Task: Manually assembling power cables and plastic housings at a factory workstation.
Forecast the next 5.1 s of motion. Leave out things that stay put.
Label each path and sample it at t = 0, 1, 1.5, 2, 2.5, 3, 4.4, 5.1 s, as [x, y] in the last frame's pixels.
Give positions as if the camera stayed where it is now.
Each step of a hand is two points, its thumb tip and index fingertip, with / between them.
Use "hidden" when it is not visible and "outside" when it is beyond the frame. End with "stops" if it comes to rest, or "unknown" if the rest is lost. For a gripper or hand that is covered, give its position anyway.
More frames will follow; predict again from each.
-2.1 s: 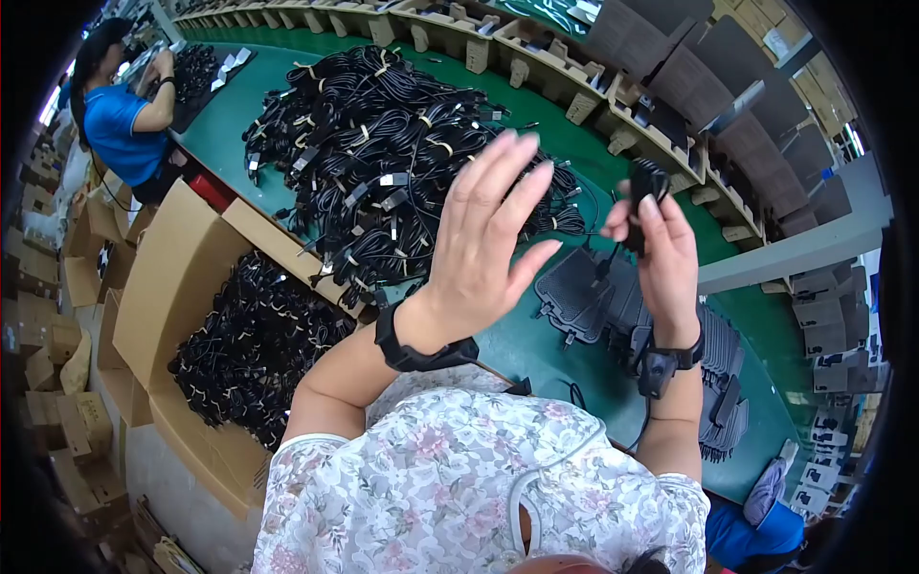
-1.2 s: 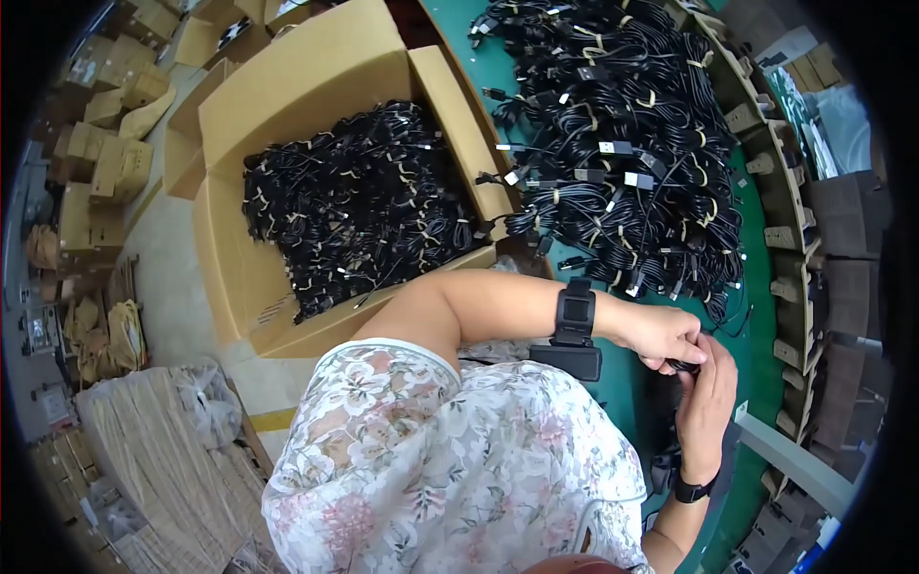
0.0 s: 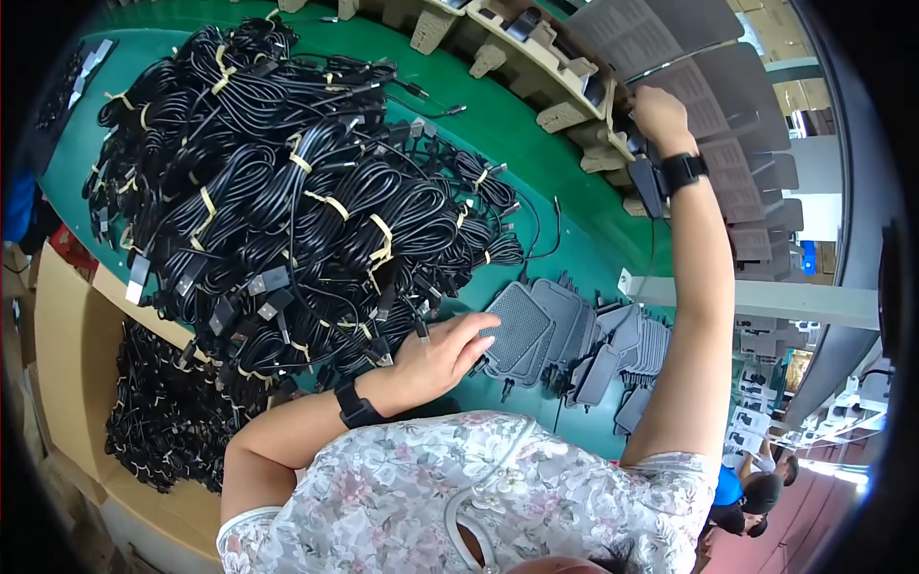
black textured plastic plate: [514, 324] [514, 324] [514, 324] [522, 303] [642, 148] [626, 85] [687, 193] [687, 193]
coiled black USB cable: hidden hidden hidden hidden hidden hidden [547, 319] [633, 102]
left hand: [489, 343]/[494, 321] [480, 341]/[490, 325] [499, 357]/[502, 318] [497, 346]/[503, 310] [476, 304]/[485, 287] [485, 322]/[491, 302] [482, 309]/[506, 295] [474, 315]/[491, 297]
right hand: [627, 102]/[640, 107] [624, 106]/[636, 100] [622, 168]/[625, 153] [535, 278]/[542, 260] [689, 141]/[685, 132] [652, 70]/[651, 64] [572, 332]/[525, 321] [628, 106]/[640, 92]

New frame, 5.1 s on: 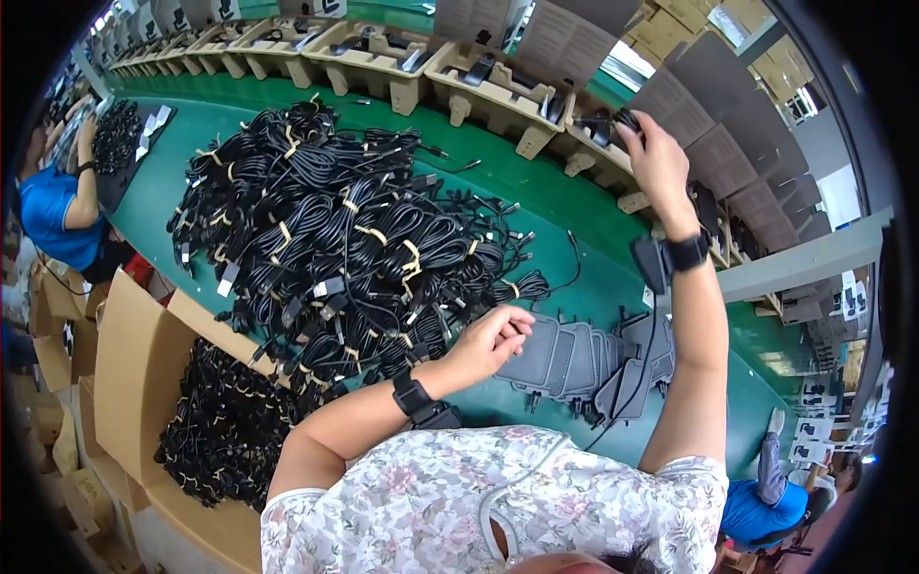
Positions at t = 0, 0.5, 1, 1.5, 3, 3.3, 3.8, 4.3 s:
coiled black USB cable: [626, 123] [591, 104] [593, 111] hidden hidden hidden hidden hidden
coiled black USB cable: hidden hidden hidden hidden [506, 246] [569, 318] [525, 278] [484, 329]
left hand: [513, 341]/[528, 323] [515, 350]/[530, 329] [517, 342]/[531, 326] [519, 341]/[533, 324] [499, 292]/[526, 286] [517, 360]/[520, 327] [528, 315]/[524, 299] [491, 342]/[484, 306]
right hand: [622, 128]/[631, 113] [590, 101]/[595, 109] [596, 104]/[607, 101] [612, 122]/[612, 112] [512, 256]/[501, 243] [579, 335]/[581, 318] [543, 303]/[559, 268] [529, 353]/[539, 303]

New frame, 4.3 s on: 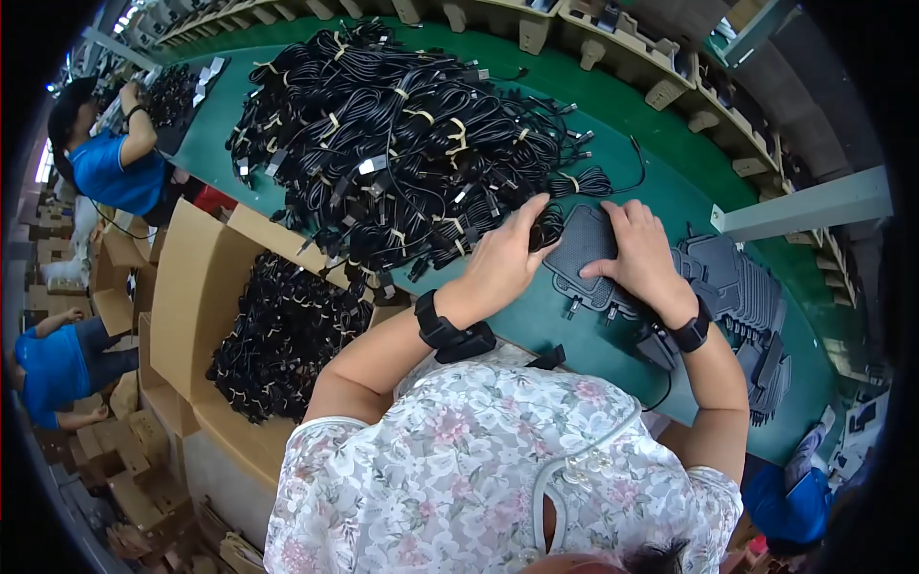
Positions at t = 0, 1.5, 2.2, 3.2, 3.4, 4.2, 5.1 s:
coiled black USB cable: [546, 227] [594, 196] hidden [667, 223] [684, 227] [581, 172] [688, 71]
black textured plastic plate: [583, 253] [689, 51] hidden hidden hidden hidden [759, 109]
left hand: [553, 242]/[546, 201] [605, 211]/[602, 193] [529, 186]/[539, 168] [658, 224]/[666, 198] [685, 228]/[686, 210] [603, 180]/[600, 165] [611, 247]/[621, 204]
right hand: [595, 264]/[606, 209] [706, 59]/[706, 77] [510, 174]/[528, 163] [668, 258]/[668, 253] [679, 257]/[669, 244] [601, 213]/[607, 170] [694, 57]/[696, 56]

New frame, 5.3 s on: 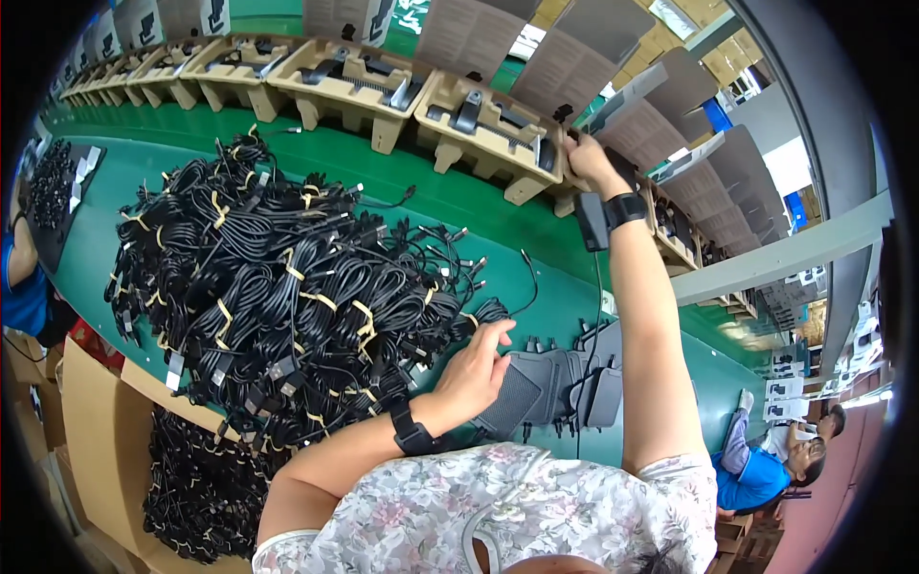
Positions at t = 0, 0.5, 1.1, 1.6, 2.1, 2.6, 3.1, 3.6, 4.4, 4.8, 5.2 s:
black textured plastic plate: [511, 397] [511, 397] [511, 397] [515, 387] [520, 365] [561, 230] [562, 144] [597, 168] stops
coiled black USB cable: [484, 314] [484, 314] [484, 314] [484, 314] [484, 314] [484, 314] [484, 314] [478, 316] [485, 368] [630, 191] [564, 132]
left hand: [503, 363]/[510, 327] [502, 363]/[510, 338] [505, 391]/[502, 339] [507, 405]/[506, 342] [513, 351]/[511, 319] [496, 336]/[498, 311] [502, 352]/[511, 337] [526, 370]/[532, 365] [481, 351]/[490, 332] [510, 363]/[510, 323] [506, 370]/[512, 338]
right hand: [572, 144]/[573, 142] [580, 151]/[579, 150] [587, 192]/[591, 178] [541, 376]/[549, 343] [537, 352]/[536, 332] [571, 232]/[571, 232] [575, 146]/[589, 149] [492, 334]/[485, 309] [497, 379]/[500, 349] [618, 210]/[622, 186] [577, 143]/[566, 128]

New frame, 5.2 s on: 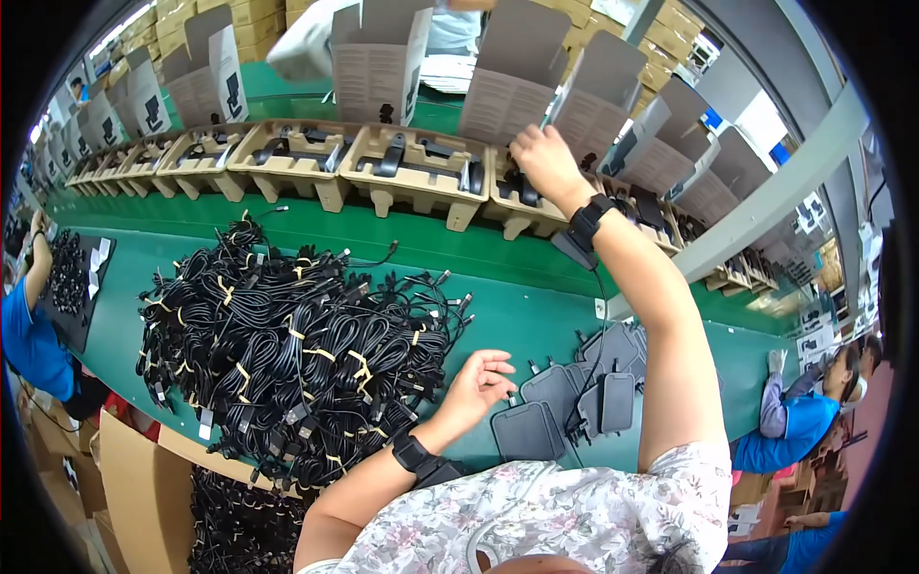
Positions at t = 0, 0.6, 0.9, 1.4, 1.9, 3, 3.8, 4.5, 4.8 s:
coiled black USB cable: [514, 155] [513, 160] [513, 162] hidden hidden hidden [573, 183] hidden hidden
black textured plastic plate: [553, 392] [553, 392] [553, 392] [553, 392] [553, 392] [548, 209] [515, 190] stops
left hand: [506, 387]/[507, 357] [505, 389]/[509, 362] [504, 387]/[508, 362] [498, 393]/[503, 369] [511, 394]/[508, 368] [504, 367]/[496, 356] [513, 378]/[505, 364] [516, 380]/[507, 366] [520, 375]/[510, 363]
right hand: [530, 161]/[517, 150] [516, 161]/[520, 153] [515, 170]/[520, 163] [515, 169]/[518, 164] [555, 219]/[560, 206] [572, 190]/[573, 174] [573, 166]/[573, 152] [581, 180]/[574, 179] [488, 190]/[478, 180]

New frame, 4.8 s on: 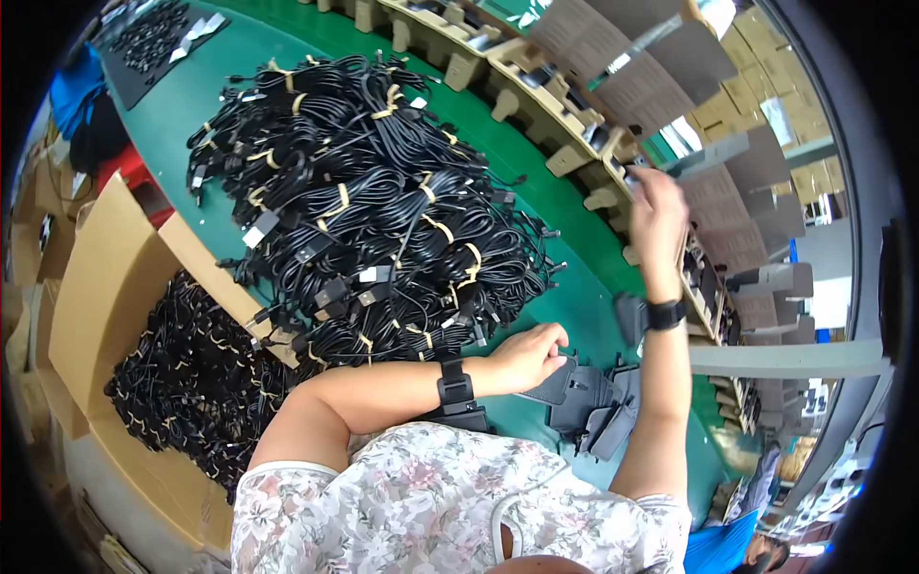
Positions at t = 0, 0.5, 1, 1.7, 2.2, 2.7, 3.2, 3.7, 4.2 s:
coiled black USB cable: hidden [458, 207] [654, 299] [574, 350] [665, 190] [648, 163] [640, 174] [645, 188] hidden
left hand: [561, 361]/[559, 346] [567, 351]/[566, 340] [575, 319]/[589, 296] [579, 337]/[580, 345] [553, 348]/[557, 324] [548, 351]/[557, 327] [544, 352]/[555, 329] [536, 351]/[550, 337] [525, 348]/[539, 340]
right hand: [638, 192]/[637, 179] [486, 223]/[478, 188] [644, 318]/[658, 303] [576, 356]/[582, 331] [677, 182]/[678, 185] [648, 161]/[656, 171] [642, 171]/[651, 174] [644, 187]/[650, 185] [650, 183]/[647, 183]

